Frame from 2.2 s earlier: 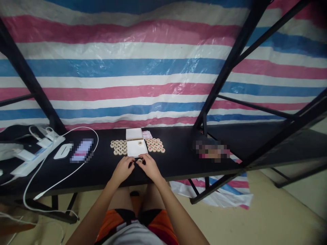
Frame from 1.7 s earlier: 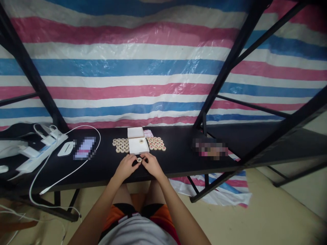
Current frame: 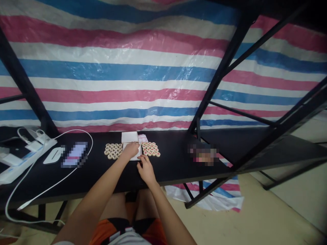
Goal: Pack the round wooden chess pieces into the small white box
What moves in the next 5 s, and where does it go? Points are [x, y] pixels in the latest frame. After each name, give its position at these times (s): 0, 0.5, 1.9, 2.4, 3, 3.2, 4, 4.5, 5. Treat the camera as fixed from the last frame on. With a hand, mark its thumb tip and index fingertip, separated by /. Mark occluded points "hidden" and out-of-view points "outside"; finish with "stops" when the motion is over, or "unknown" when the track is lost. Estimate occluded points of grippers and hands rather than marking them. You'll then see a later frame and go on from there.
round wooden chess piece, black character: [137, 146] [138, 147] [104, 158] stops
left hand: [137, 149]/[138, 149] [138, 151]/[139, 149] [106, 159]/[107, 156] [107, 160]/[110, 158] [128, 164]/[131, 160] [127, 164]/[131, 159] [127, 164]/[131, 162] stops
right hand: [140, 164]/[136, 158] [140, 163]/[137, 158] [142, 163]/[139, 158] [145, 162]/[141, 158] [152, 158]/[149, 156] [152, 159]/[149, 156] [147, 161]/[145, 154] [149, 160]/[146, 159] [149, 160]/[147, 160]

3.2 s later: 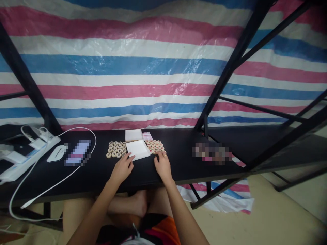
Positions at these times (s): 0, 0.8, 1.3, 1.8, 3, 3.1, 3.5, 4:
round wooden chess piece, red character: hidden hidden [153, 156] [153, 155] [141, 144] stops
round wooden chess piece, red character: hidden hidden hidden hidden [155, 153] [155, 153] [154, 154] [142, 148]
right hand: [157, 157]/[154, 154] [152, 159]/[149, 152] [154, 158]/[151, 157] [154, 158]/[151, 158] [156, 158]/[154, 153] [155, 158]/[154, 153] [154, 156]/[153, 156] [142, 149]/[142, 150]

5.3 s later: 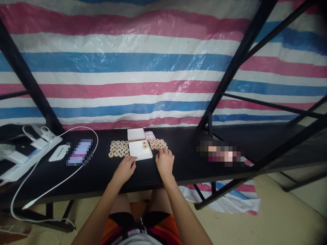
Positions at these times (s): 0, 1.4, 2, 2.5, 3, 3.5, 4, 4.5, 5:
round wooden chess piece, red character: [160, 150] [148, 154] [147, 153] stops
right hand: [160, 154]/[158, 152] [149, 156]/[146, 156] [146, 156]/[146, 156] [146, 155]/[145, 153] [146, 155]/[145, 153] [146, 155]/[145, 153] [146, 155]/[145, 152] [157, 154]/[154, 150] [157, 154]/[155, 148]

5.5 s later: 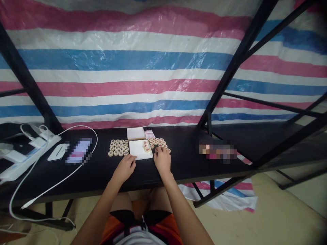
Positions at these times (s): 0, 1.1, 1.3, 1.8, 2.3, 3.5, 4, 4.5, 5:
round wooden chess piece, red character: [156, 150] [148, 153] [148, 153] hidden hidden hidden hidden hidden hidden
round wooden chess piece, red character: [169, 150] [166, 150] [166, 150] [149, 150] [143, 154] stops
round wooden chess piece, red character: hidden hidden hidden hidden hidden [156, 150] [144, 150] stops
right hand: [157, 153]/[156, 151] [164, 152]/[164, 146] [164, 154]/[163, 149] [149, 152]/[149, 154] [142, 156]/[142, 158] [156, 152]/[155, 152] [145, 153]/[142, 153] [142, 151]/[142, 152] [145, 149]/[145, 149]

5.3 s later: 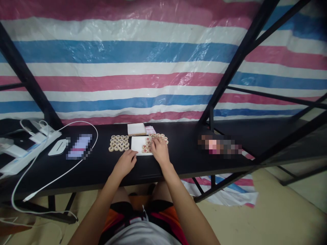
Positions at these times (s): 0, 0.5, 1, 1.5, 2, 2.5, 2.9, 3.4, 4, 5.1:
round wooden chess piece, red character: [161, 142] [161, 143] [157, 144] [149, 143] [143, 144] [144, 144] [144, 144] hidden hidden hidden
round wooden chess piece, red character: hidden hidden hidden [166, 143] [166, 143] [164, 141] [163, 141] [143, 140] [143, 140] hidden
round wooden chess piece, red character: hidden hidden hidden hidden hidden hidden hidden [165, 139] [167, 139] [147, 142]
right hand: [154, 142]/[152, 141] [162, 145]/[161, 142] [157, 145]/[156, 145] [149, 143]/[147, 144] [144, 142]/[142, 145] [161, 140]/[159, 139] [163, 142]/[160, 139] [143, 141]/[140, 141] [167, 141]/[168, 138] [150, 143]/[146, 143]

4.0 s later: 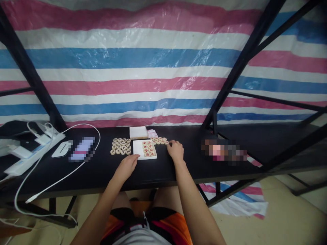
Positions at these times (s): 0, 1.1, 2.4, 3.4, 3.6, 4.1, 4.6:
round wooden chess piece, red character: [169, 143] [149, 146] hidden hidden hidden hidden hidden
right hand: [169, 145]/[170, 142] [151, 147]/[148, 147] [142, 153]/[141, 154] [147, 149]/[144, 151] [158, 146]/[153, 142] [158, 147]/[156, 143] [161, 147]/[161, 146]

